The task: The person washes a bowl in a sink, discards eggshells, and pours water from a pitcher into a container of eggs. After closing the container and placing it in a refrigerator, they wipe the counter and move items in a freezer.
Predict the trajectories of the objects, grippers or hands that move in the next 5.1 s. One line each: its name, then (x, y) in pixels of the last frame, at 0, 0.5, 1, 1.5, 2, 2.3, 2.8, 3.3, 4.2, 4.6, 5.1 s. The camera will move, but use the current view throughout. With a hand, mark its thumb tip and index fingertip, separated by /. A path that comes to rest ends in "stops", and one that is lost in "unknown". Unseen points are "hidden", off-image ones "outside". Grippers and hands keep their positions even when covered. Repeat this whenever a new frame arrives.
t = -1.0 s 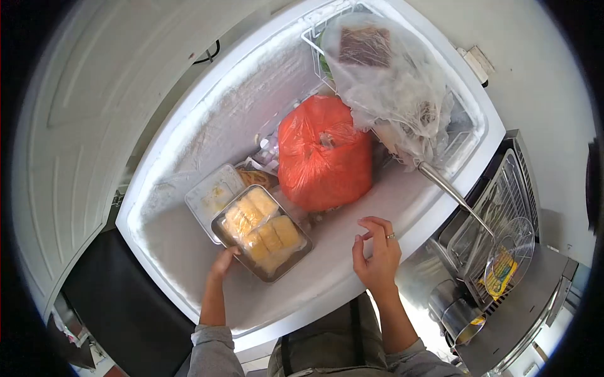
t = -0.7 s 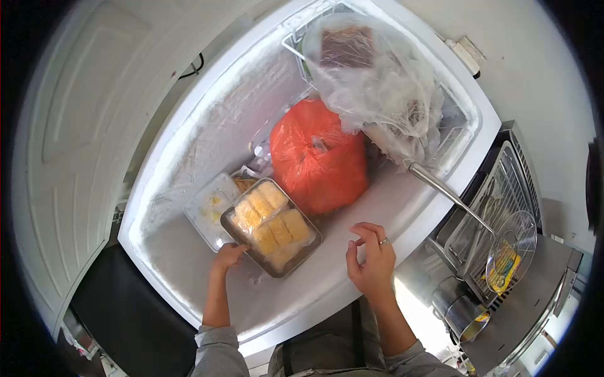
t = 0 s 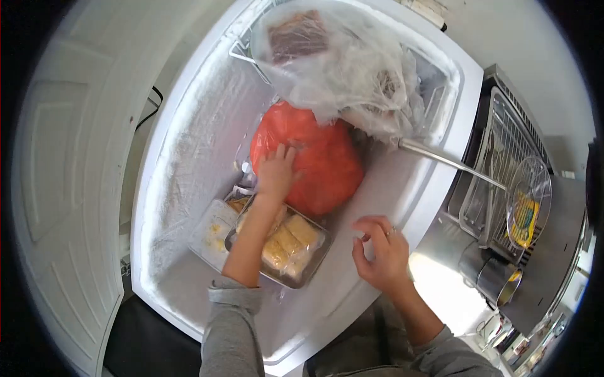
full red plastic bag: (308, 158) (303, 161) (291, 176) (279, 179) (281, 168) (284, 161) stops
white chest freezer lid: (75, 160) (75, 160) (75, 160) (75, 160) (75, 160) (75, 160) (75, 160) (75, 160) (75, 160) (59, 122) (61, 135)
long-handled wire skimmer: (486, 178) (486, 178) (486, 178) (486, 178) (486, 178) (486, 178) (486, 178) (486, 178) (499, 186) (504, 171) (511, 140)
left hand: (301, 173)/(291, 150) (297, 178)/(300, 162) (270, 222)/(270, 207) (254, 230)/(253, 212) (256, 204)/(251, 196) (264, 186)/(261, 174) (281, 210)/(271, 186) (247, 215)/(219, 197) unknown
right hand: (359, 241)/(357, 226) (353, 244)/(351, 232) (355, 244)/(353, 233) (357, 243)/(357, 232) (356, 244)/(355, 234) (360, 245)/(356, 238) (366, 244)/(363, 236) (365, 244)/(362, 238) (457, 173)/(456, 155) (479, 142)/(477, 129) (508, 109)/(508, 97)

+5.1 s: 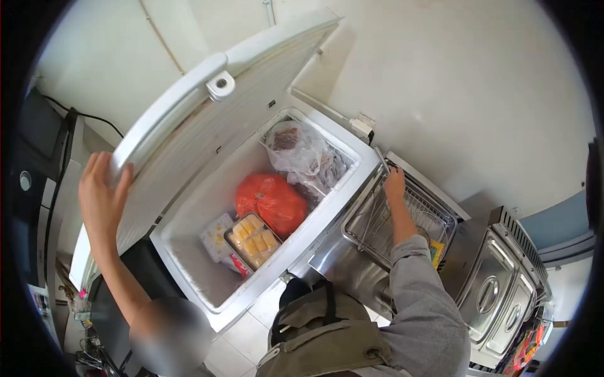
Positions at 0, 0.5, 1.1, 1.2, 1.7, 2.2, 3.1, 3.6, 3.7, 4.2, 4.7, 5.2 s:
white chest freezer lid: (193, 137) (248, 182) (251, 182) (245, 183) (262, 202) (263, 204) (220, 221) (220, 221) (220, 221) hidden hidden hidden
long-handled wire skimmer: (401, 196) (405, 201) (387, 212) (392, 214) (405, 216) (405, 216) hidden hidden hidden hidden hidden hidden
left hand: (122, 164)/(109, 161) (253, 269)/(249, 249) (259, 269)/(257, 251) (254, 265)/(250, 246) (284, 278)/(281, 265) (298, 278)/(296, 268) (276, 307)/(269, 295) outside outside outside (122, 369)/(120, 368) (127, 367)/(123, 365)
right hand: (390, 176)/(391, 168) (393, 181)/(395, 173) (368, 209)/(364, 205) (370, 216)/(365, 213) (382, 218)/(378, 213) (383, 219)/(379, 214) (328, 233)/(322, 219) outside/(160, 374) outside (101, 371)/(99, 370) (97, 343)/(92, 338) (101, 356)/(95, 351)

